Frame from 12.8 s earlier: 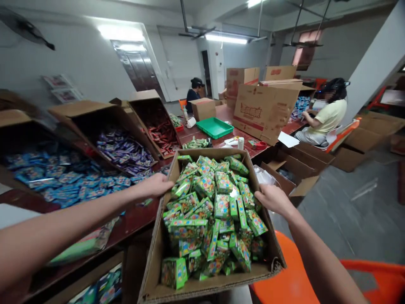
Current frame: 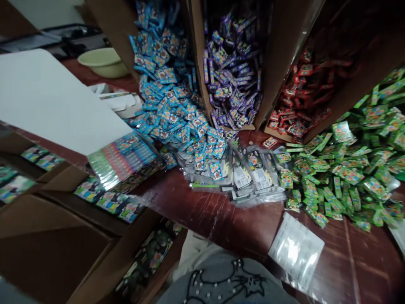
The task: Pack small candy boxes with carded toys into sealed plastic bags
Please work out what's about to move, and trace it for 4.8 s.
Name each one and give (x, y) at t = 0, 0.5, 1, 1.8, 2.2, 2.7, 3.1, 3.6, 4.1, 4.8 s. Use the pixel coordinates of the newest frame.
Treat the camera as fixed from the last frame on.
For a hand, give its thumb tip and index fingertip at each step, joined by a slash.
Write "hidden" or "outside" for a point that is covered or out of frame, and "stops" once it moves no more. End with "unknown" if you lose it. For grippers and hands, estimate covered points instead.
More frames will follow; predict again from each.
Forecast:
plastic bag with printed card: hidden hidden hidden (229, 177) (236, 181) (245, 212) (243, 231) (228, 212) (218, 204) (219, 202)
small purple candy box: hidden hidden hidden hidden hidden hidden hidden hidden (234, 116) (272, 209)

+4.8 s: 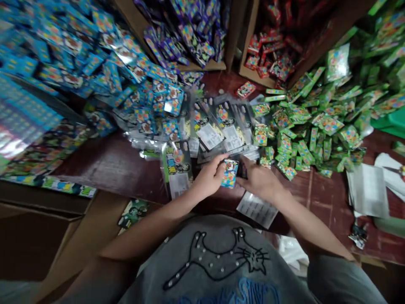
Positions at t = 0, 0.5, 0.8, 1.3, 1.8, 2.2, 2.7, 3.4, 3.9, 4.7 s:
plastic bag with printed card: (178, 169) (178, 169) (178, 169) (183, 175) (179, 191) (179, 194) (189, 195) (200, 190) (219, 182) (217, 182)
small blue candy box: (230, 173) (225, 181) (228, 182) (226, 183) (226, 183) (225, 184) (218, 195) hidden hidden hidden
small purple candy box: (242, 171) (242, 183) (243, 183) (246, 176) (242, 191) (236, 188) (227, 196) (233, 182) hidden hidden
small red candy box: (246, 89) (246, 89) (246, 89) (246, 89) (246, 89) (246, 89) (246, 89) (246, 89) (246, 89) (245, 170)
left hand: (224, 164)/(229, 156) (222, 190)/(230, 169) (227, 193)/(230, 166) (177, 183)/(202, 186) (193, 207)/(192, 177) (193, 207)/(190, 178) (198, 206)/(203, 177) (205, 199)/(212, 173) (222, 193)/(226, 168) (253, 159)/(252, 157)
right hand: (239, 177)/(242, 157) (243, 191)/(235, 165) (240, 194)/(245, 160) (237, 171)/(250, 170) (244, 206)/(231, 180) (225, 201)/(223, 173) (217, 212)/(215, 182) (233, 196)/(233, 173) (240, 197)/(244, 164) (259, 181)/(264, 154)

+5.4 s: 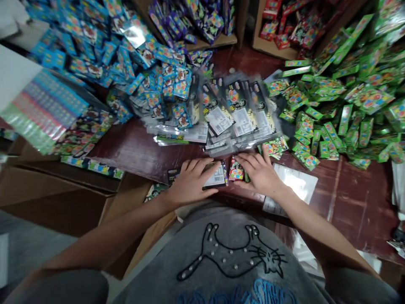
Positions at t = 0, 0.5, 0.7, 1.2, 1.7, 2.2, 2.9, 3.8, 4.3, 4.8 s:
plastic bag with printed card: (199, 175) (194, 178) (194, 176) (202, 176) (209, 174) (222, 173) (234, 184) (267, 195) (279, 203) (275, 202)
small red candy box: (237, 169) (226, 179) (227, 176) (230, 175) hidden hidden hidden hidden hidden hidden
small green candy box: (247, 173) (235, 182) (241, 178) (238, 175) (251, 164) (250, 165) hidden hidden hidden hidden
left hand: (215, 189)/(219, 164) (215, 190)/(218, 165) (214, 190)/(218, 165) (220, 189)/(225, 164) (227, 183)/(229, 159) (243, 179)/(235, 147) (227, 160)/(227, 158) (263, 170)/(262, 171) (284, 181)/(282, 181) (281, 179)/(280, 179)
right hand: (235, 183)/(235, 158) (226, 202)/(222, 165) (240, 193)/(233, 165) (237, 190)/(231, 164) (244, 182)/(246, 153) (245, 173)/(239, 152) (249, 167)/(254, 156) (276, 177)/(272, 177) (296, 172)/(289, 165) (309, 175)/(306, 171)

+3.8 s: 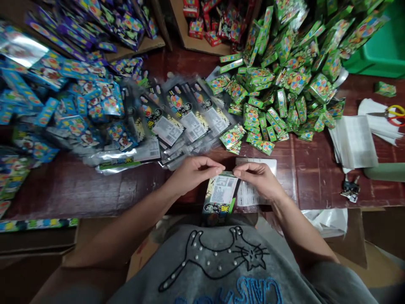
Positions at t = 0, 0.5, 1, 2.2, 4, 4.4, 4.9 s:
plastic bag with printed card: (220, 198) (235, 198) (234, 198) (231, 197) (185, 167) (169, 185) (166, 208)
left hand: (221, 171)/(223, 171) (247, 174)/(245, 174) (244, 173)/(244, 173) (241, 173)/(240, 172) (178, 189)/(164, 167) (166, 195)/(155, 177) (171, 214)/(159, 181)
right hand: (233, 174)/(233, 174) (257, 161)/(251, 156) (264, 162)/(261, 159) (255, 176)/(271, 133) (213, 160)/(244, 133) (181, 176)/(198, 137) (177, 189)/(155, 160)

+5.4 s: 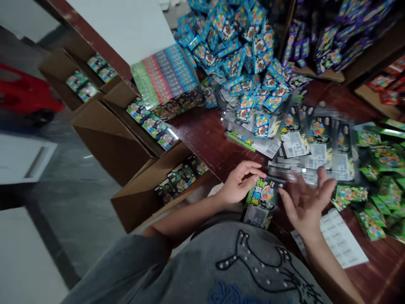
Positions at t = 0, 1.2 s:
plastic bag with printed card: (261, 201) (268, 209)
left hand: (261, 176)/(263, 170) (270, 187)/(272, 188)
right hand: (281, 193)/(335, 181) (299, 191)/(312, 152)

